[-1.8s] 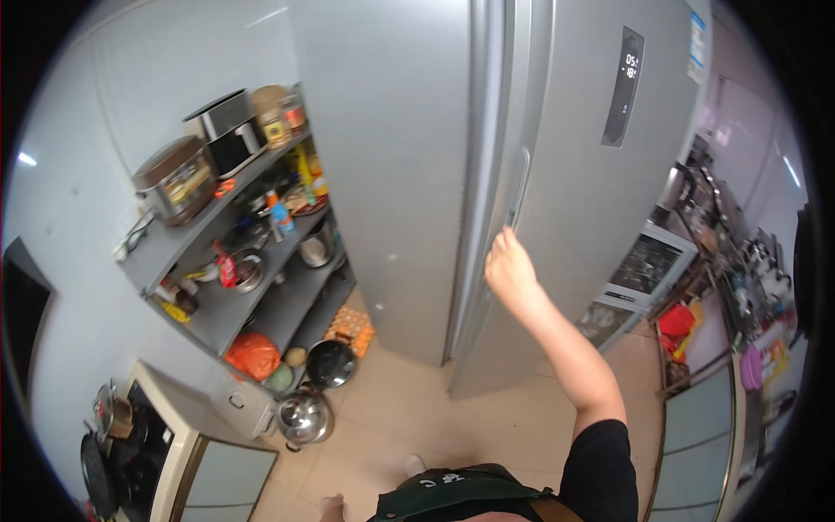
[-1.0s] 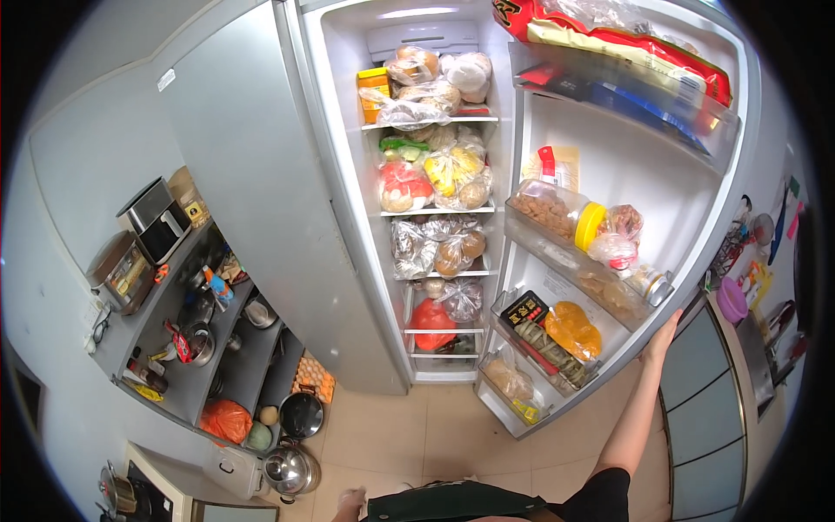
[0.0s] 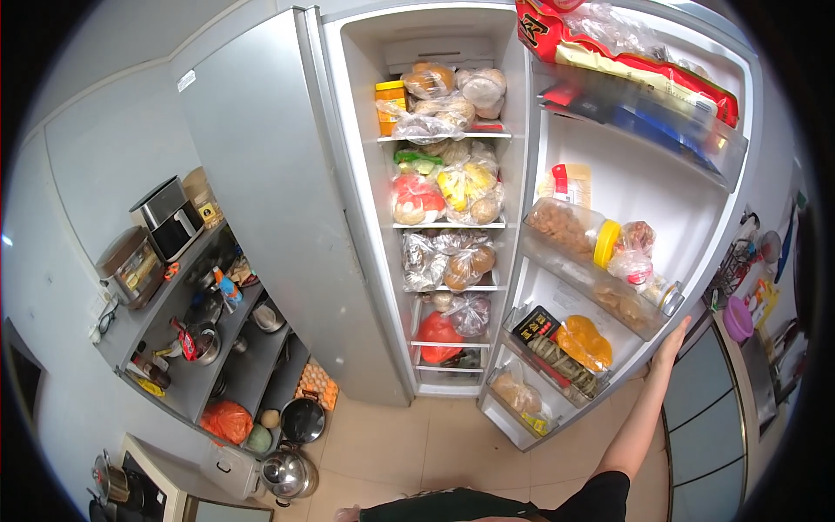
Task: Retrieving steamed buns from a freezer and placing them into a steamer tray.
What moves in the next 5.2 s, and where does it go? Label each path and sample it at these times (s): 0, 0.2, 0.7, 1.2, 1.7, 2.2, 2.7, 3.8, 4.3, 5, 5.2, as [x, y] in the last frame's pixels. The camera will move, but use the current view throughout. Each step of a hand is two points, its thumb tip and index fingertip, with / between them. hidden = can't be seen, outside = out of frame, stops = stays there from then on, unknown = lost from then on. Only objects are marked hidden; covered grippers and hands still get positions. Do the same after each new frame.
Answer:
silver refrigerator door with display panel: [611, 240] [612, 242] [614, 244] [618, 244] [616, 248] [616, 254] [632, 256] [640, 264] [641, 267] [631, 273] [626, 271]
left hand: [360, 501]/[363, 510] [358, 502]/[361, 511] [360, 499]/[360, 508] [359, 508]/[359, 517] [368, 503]/[368, 511] [374, 501]/[371, 507] [372, 460]/[369, 467] [369, 464]/[366, 471] [371, 460]/[368, 468] stops
right hand: [686, 318]/[673, 307] [688, 319]/[676, 308] [693, 318]/[681, 309] [694, 319]/[682, 309] [694, 316]/[684, 302] [698, 314]/[686, 302] [694, 314]/[699, 302] [690, 318]/[700, 305] [694, 322]/[701, 308] [691, 330]/[699, 316] [687, 333]/[694, 319]

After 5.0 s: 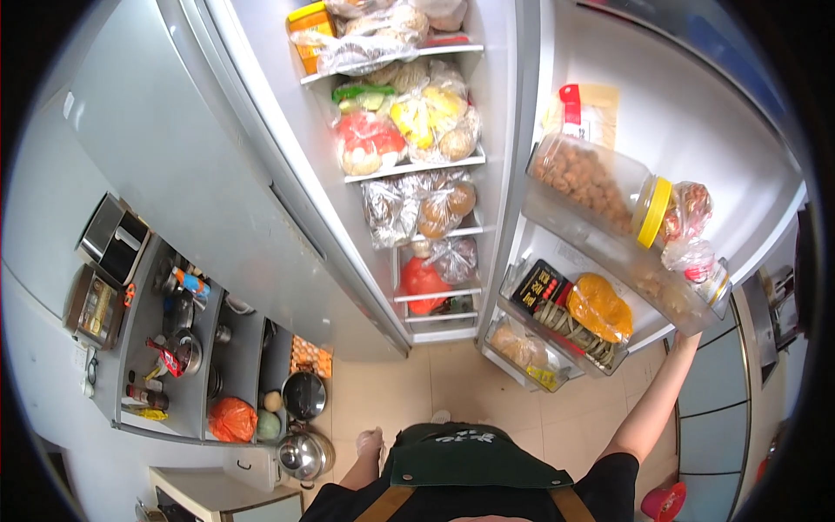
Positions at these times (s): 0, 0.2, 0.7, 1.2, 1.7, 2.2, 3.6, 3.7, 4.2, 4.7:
silver refrigerator door with display panel: [646, 215] [639, 212] [631, 208] [624, 200] [618, 194] [618, 189] [667, 183] [668, 182] [665, 182] [661, 186]
left hand: [380, 429]/[378, 437] [377, 430]/[375, 437] [381, 434]/[380, 441] [387, 433]/[385, 439] [395, 435]/[394, 442] [393, 388]/[391, 393] [435, 38]/[437, 19] [444, 41]/[442, 21] [421, 71]/[420, 48] [386, 86]/[381, 62]
right hand: [716, 295]/[722, 275] [712, 298]/[716, 277] [700, 289]/[701, 270] [692, 282]/[688, 267] [691, 284]/[687, 267] [693, 283]/[688, 264] [700, 258]/[702, 244] [700, 255]/[703, 241] [688, 260]/[694, 246] [685, 282]/[695, 269]

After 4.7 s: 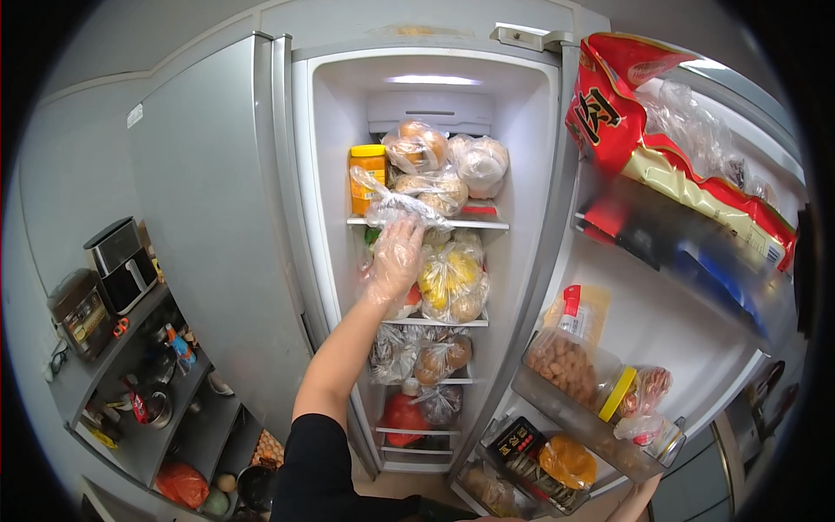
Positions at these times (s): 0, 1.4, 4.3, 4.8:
left hand: [421, 249]/[423, 226] [420, 268]/[429, 255] [417, 369]/[418, 366] [417, 361]/[418, 358]
right hand: [654, 427]/[666, 413] [661, 452]/[676, 436] unknown

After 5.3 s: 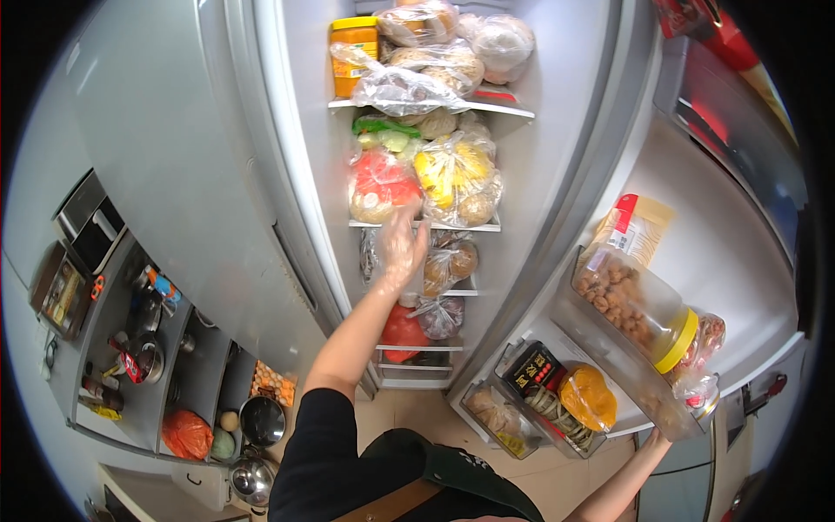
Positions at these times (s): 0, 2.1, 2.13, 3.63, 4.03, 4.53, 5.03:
silver refrigerator door with display panel: [669, 307] [649, 292] [649, 293] [658, 297] [659, 299] [659, 301] [646, 364]
clear plastic bag of yellow buns: [454, 172] [363, 472] [363, 472] [354, 479] [348, 480] [355, 481] [384, 490]
left hand: [423, 221]/[418, 205] [347, 492]/[344, 491] [347, 491]/[344, 490] [331, 486]/[331, 486] [327, 487]/[328, 489] [332, 489]/[332, 490] [381, 499]/[382, 494]
right hand: [680, 395]/[696, 385] [687, 370]/[682, 355] [687, 370]/[681, 356] [649, 411]/[645, 402] [648, 414]/[644, 404] [648, 422]/[645, 415] [404, 512]/[412, 486]

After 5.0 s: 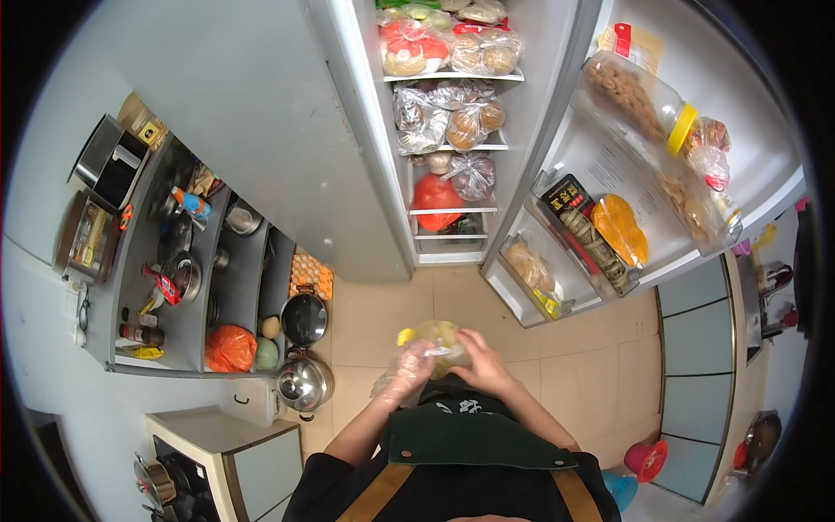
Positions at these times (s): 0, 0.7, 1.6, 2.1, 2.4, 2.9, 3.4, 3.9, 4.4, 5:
silver refrigerator door with display panel: [669, 137] [669, 137] [672, 145] [662, 146] [636, 141] [499, 135] [476, 67] [538, 116] [585, 117] [585, 117]
clear plastic bag of yellow buns: [433, 347] [539, 357] [599, 335] [630, 322] [585, 334] [573, 373] [584, 381] [647, 329] [680, 275] [686, 204]
left hand: [432, 353]/[433, 347] [473, 361]/[476, 354] [416, 371]/[415, 371] [436, 358]/[434, 356] [470, 368]/[469, 348] [466, 303]/[429, 254] [400, 228]/[365, 223] [403, 190]/[402, 207] [555, 237]/[547, 239] [667, 184]/[668, 199]
right hand: [457, 364]/[463, 334] [558, 354]/[557, 355] [672, 261]/[673, 259] [650, 289]/[656, 284] [611, 316]/[615, 314] [593, 369]/[593, 369] [601, 382]/[601, 382] [655, 345]/[654, 341] [696, 290]/[697, 289] [702, 220]/[699, 218]

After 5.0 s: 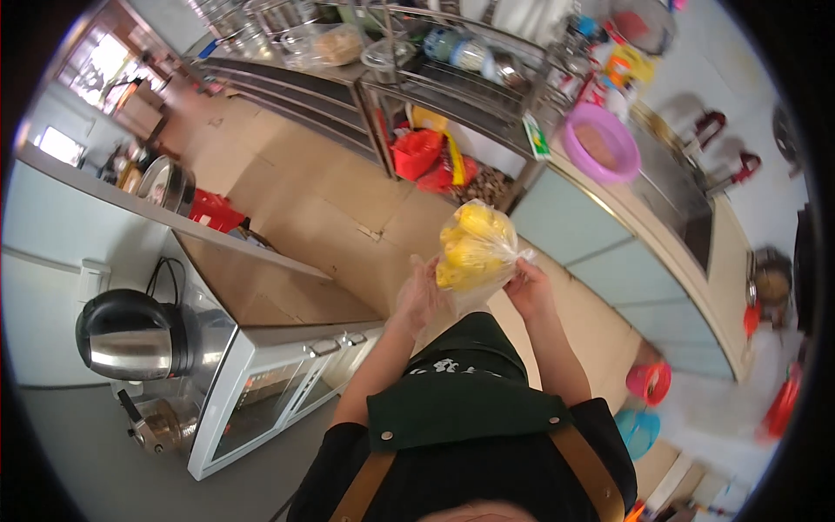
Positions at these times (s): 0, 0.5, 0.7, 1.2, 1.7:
clear plastic bag of yellow buns: [476, 248] [405, 181] [376, 157] [276, 134] [251, 116]
left hand: [420, 259]/[444, 258] [365, 181]/[400, 167] [340, 151]/[361, 149] [255, 142]/[276, 140] [234, 169]/[250, 165]
right hand: [522, 256]/[515, 249] [434, 188]/[434, 186] [405, 164]/[405, 165] [295, 119]/[296, 119] [258, 105]/[260, 106]

